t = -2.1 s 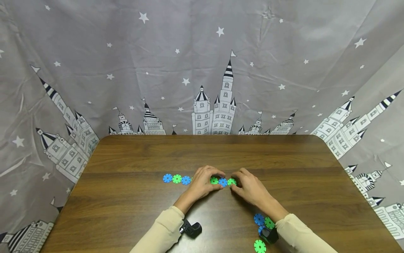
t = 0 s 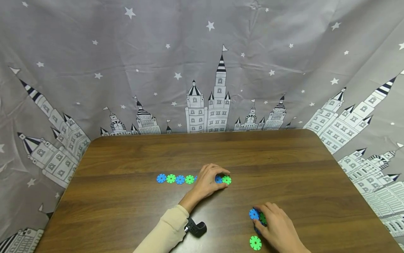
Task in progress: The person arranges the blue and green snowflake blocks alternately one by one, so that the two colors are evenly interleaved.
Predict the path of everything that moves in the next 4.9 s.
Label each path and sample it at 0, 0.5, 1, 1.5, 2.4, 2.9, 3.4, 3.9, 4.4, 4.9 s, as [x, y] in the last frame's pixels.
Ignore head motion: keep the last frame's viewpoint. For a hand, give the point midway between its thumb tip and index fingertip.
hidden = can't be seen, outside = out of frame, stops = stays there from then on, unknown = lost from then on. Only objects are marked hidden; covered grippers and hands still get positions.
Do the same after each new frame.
blue snowflake block: [254, 214] [250, 215] [250, 215] [248, 213] [242, 200] [240, 194] [239, 188] [238, 184] [236, 181] [236, 180]
right hand: [246, 214] [241, 214] [241, 213] [239, 213] [234, 201] [232, 193] [230, 188] [229, 184] [228, 180] [227, 180]

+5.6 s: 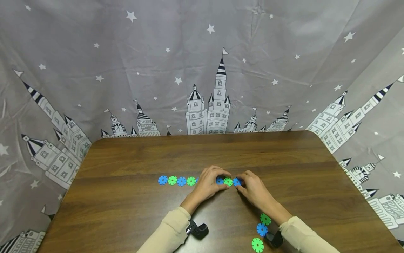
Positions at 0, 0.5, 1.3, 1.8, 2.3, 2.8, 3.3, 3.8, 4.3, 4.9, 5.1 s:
green snowflake block: [266, 219] [266, 219] [266, 219] [266, 219] [266, 219] [266, 218] [266, 218] [267, 216] [263, 211] [255, 200] [253, 197]
left hand: [223, 181] [223, 181] [223, 181] [227, 181] [230, 181] stops
right hand: [229, 182] [229, 182] [234, 185] [254, 204] [256, 215] [256, 216] [256, 216] [257, 217] [254, 211] [246, 199] [244, 196]

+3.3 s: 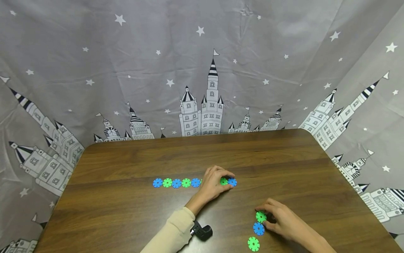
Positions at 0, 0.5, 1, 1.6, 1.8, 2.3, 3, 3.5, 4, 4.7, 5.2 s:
green snowflake block: [261, 216] [262, 215] [258, 210] [250, 199] [248, 196] [245, 190] [243, 183] stops
right hand: [251, 215] [252, 216] [249, 210] [241, 199] [239, 196] [236, 190] [233, 183] [232, 181] [232, 181] [237, 183] [247, 208]

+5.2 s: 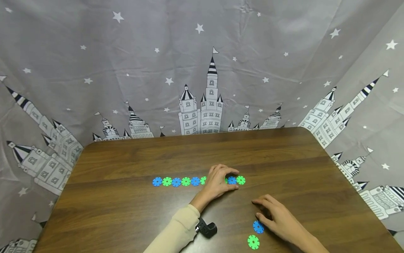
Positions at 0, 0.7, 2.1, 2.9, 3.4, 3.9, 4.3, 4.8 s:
blue snowflake block: [258, 227] [259, 227] [258, 216] [254, 202] [252, 196] [252, 189] [252, 184] [251, 181]
right hand: [246, 207] [248, 228] [248, 216] [244, 202] [243, 195] [243, 188] [243, 183] [242, 181]

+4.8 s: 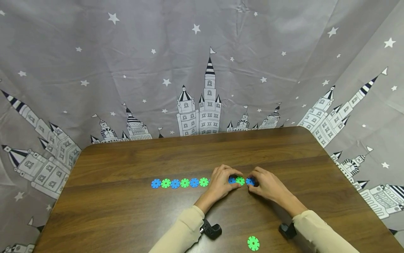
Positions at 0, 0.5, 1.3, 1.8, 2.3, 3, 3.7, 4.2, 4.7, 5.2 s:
green snowflake block: [253, 243] [253, 243] [253, 243] [253, 243] [253, 243] [257, 246] [265, 245] [265, 243] [264, 224] [264, 206]
left hand: [234, 180] [235, 180] [234, 180] [235, 180] [234, 180] [235, 180] [243, 179] stops
right hand: [241, 182] [239, 180] [239, 179] [243, 227] [243, 245] [242, 249] [253, 245] [253, 241] [253, 224] [253, 206]

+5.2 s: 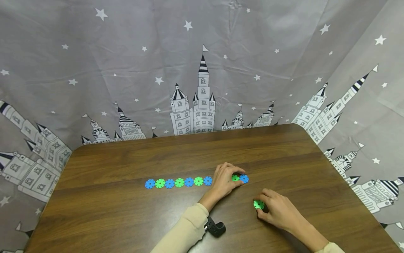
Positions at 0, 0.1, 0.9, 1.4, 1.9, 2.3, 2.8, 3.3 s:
green snowflake block: [259, 204] [259, 202] [256, 186] [255, 179] stops
right hand: [248, 204] [248, 201] [246, 186] [244, 178] stops

